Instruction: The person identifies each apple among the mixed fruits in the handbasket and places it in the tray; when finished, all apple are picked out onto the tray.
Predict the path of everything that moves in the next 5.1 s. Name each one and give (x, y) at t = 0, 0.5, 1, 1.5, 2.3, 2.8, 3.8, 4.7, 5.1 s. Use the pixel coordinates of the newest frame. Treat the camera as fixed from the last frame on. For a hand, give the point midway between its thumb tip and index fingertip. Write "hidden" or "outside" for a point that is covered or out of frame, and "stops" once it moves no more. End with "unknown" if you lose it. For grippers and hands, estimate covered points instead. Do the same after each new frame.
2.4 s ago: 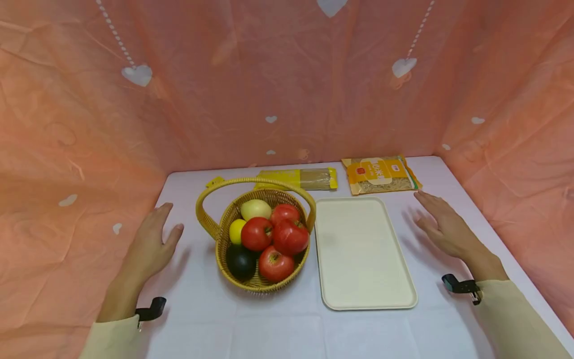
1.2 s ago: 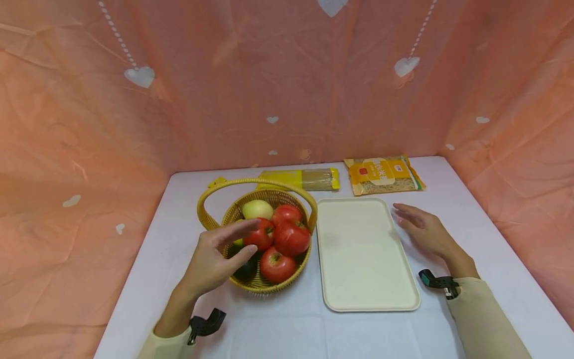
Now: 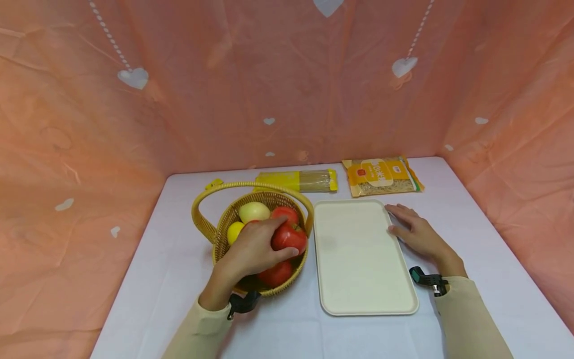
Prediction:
red apple: (289, 240) (281, 228) (284, 232) (317, 244) (373, 237) (380, 242) stops
left hand: (290, 235) (282, 227) (282, 231) (313, 242) (373, 234) (379, 239) (378, 236) (290, 253) (255, 242)

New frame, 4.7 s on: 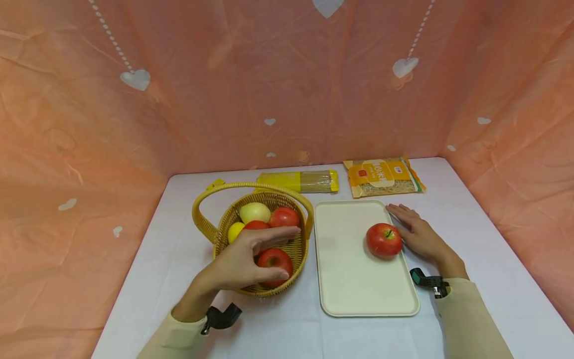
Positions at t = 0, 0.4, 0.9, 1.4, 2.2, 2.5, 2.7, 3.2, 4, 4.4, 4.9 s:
red apple: (256, 232) (256, 232) (256, 232) (259, 237) (257, 232) (272, 237) (283, 245) (315, 262) (354, 260) (357, 254) (352, 246)
left hand: (290, 253) (256, 243) (252, 235) (256, 236) (256, 232) (269, 239) (280, 245) (310, 261) (350, 258) (353, 250) (349, 242)

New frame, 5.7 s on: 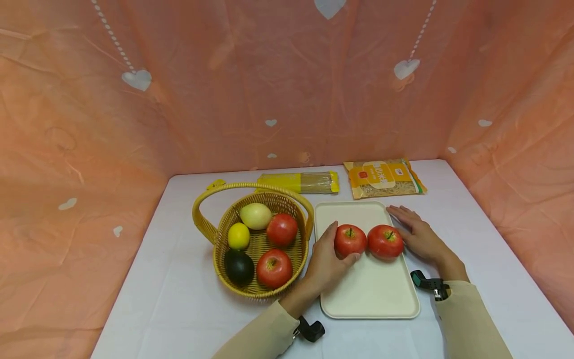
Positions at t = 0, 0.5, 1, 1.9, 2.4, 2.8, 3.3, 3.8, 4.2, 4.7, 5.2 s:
red apple: (274, 269) (274, 269) (274, 269) (275, 270) (276, 268) (272, 261) (272, 260) (319, 277) (356, 283) (377, 284) (387, 283)
left hand: (344, 237) (351, 247) (299, 260) (271, 266) (277, 267) (273, 259) (270, 260) (316, 276) (353, 281) (377, 282) (387, 279)

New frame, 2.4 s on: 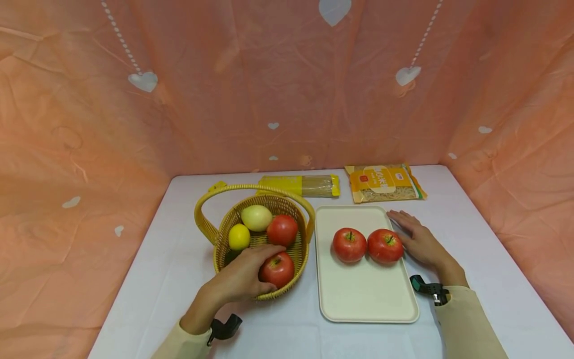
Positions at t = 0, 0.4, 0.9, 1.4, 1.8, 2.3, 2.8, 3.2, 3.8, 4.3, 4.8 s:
red apple: (276, 269) (272, 262) (272, 261) (319, 279) (355, 285) (376, 287) (387, 287) (389, 288) (395, 291) stops
left hand: (277, 269) (273, 261) (271, 261) (316, 278) (353, 284) (376, 285) (386, 283) (390, 284) (395, 287) (370, 289) (306, 285)

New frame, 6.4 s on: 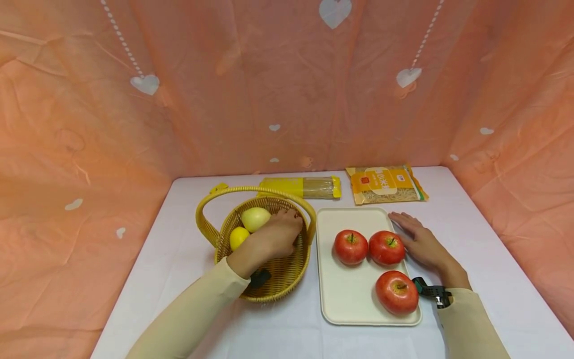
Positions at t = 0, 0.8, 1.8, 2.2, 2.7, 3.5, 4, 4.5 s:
red apple: (287, 232) (284, 235) (274, 253) (302, 270) (338, 287) (350, 292) (354, 288) (354, 287)
left hand: (293, 238) (285, 236) (273, 250) (297, 268) (337, 286) (350, 290) (353, 285) (345, 284)

